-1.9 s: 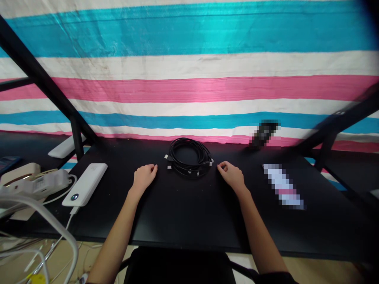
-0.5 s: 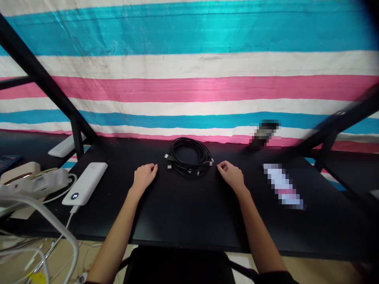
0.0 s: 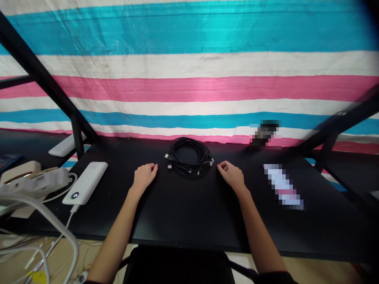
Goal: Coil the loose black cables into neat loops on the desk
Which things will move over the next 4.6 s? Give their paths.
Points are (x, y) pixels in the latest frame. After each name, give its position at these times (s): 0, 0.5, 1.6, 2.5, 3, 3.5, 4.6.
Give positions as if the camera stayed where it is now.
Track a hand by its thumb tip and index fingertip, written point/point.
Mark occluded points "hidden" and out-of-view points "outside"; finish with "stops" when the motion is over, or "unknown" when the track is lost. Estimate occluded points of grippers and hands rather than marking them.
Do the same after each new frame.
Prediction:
black cable with silver plugs: (189, 156) (189, 156) (189, 156) (182, 160) (144, 155) (138, 153) (124, 123)
bundle of coiled black cables: (189, 155) (189, 155) (189, 155) (182, 159) (145, 154) (139, 152) (138, 158)
left hand: (157, 165)/(154, 174) (157, 165)/(154, 173) (166, 163)/(166, 158) (184, 176)/(181, 170) (149, 167)/(148, 163) (143, 163)/(141, 161) (96, 133)/(108, 137)

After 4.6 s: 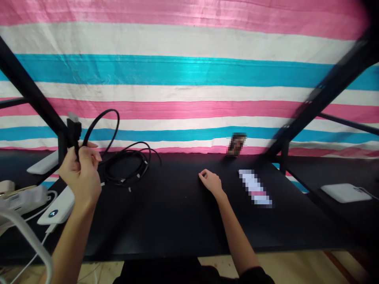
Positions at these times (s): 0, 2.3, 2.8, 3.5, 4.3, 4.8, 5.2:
black cable with silver plugs: (113, 137) (195, 185) (188, 185) (176, 189) (181, 194) stops
left hand: (88, 145)/(98, 148) (84, 177)/(94, 180) (132, 196)/(132, 217) (176, 225)/(161, 232) (164, 186)/(152, 169) (170, 183)/(165, 197) (160, 181)/(157, 188)

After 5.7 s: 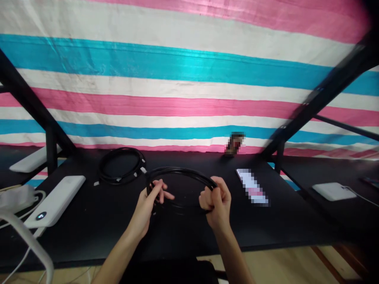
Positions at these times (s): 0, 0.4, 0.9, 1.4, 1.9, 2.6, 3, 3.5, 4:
black cable with silver plugs: (181, 191) (179, 200) (186, 197) (184, 212) (176, 207) (181, 190) (186, 189) (181, 208) (173, 197)
left hand: (163, 180)/(164, 191) (167, 192)/(155, 210) (155, 184)/(158, 194) (168, 188)/(178, 192) (167, 193)/(150, 204) (162, 191)/(160, 201) (164, 191)/(143, 167) (158, 195)/(149, 216) (155, 186)/(152, 201)
right hand: (214, 187)/(206, 184) (202, 185)/(196, 176) (218, 181)/(211, 177) (192, 199)/(185, 196) (191, 191)/(187, 176) (215, 177)/(214, 202) (201, 198)/(208, 212) (190, 205)/(194, 215) (184, 192)/(193, 204)

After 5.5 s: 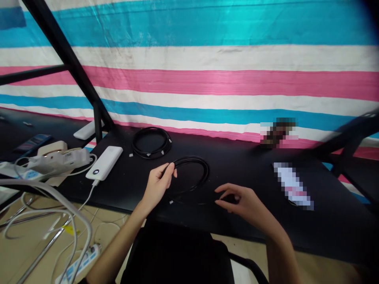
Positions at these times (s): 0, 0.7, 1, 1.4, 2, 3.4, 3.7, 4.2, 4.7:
black cable with silver plugs: (188, 177) (198, 182) (196, 183) (200, 187) (210, 180) (198, 147) stops
left hand: (174, 163)/(174, 176) (186, 172)/(182, 187) (189, 174)/(190, 168) (193, 171)/(199, 166) (194, 172)/(185, 167) (184, 160)/(182, 151) (185, 153)/(182, 142) (162, 153)/(162, 146) (171, 159)/(173, 153)
right hand: (216, 200)/(216, 193) (211, 176)/(212, 175) (208, 178)/(209, 182) (209, 178)/(207, 184) (231, 180)/(221, 182) (206, 150)/(210, 151) (208, 151)/(212, 148) (211, 155)/(213, 165) (211, 155)/(213, 167)

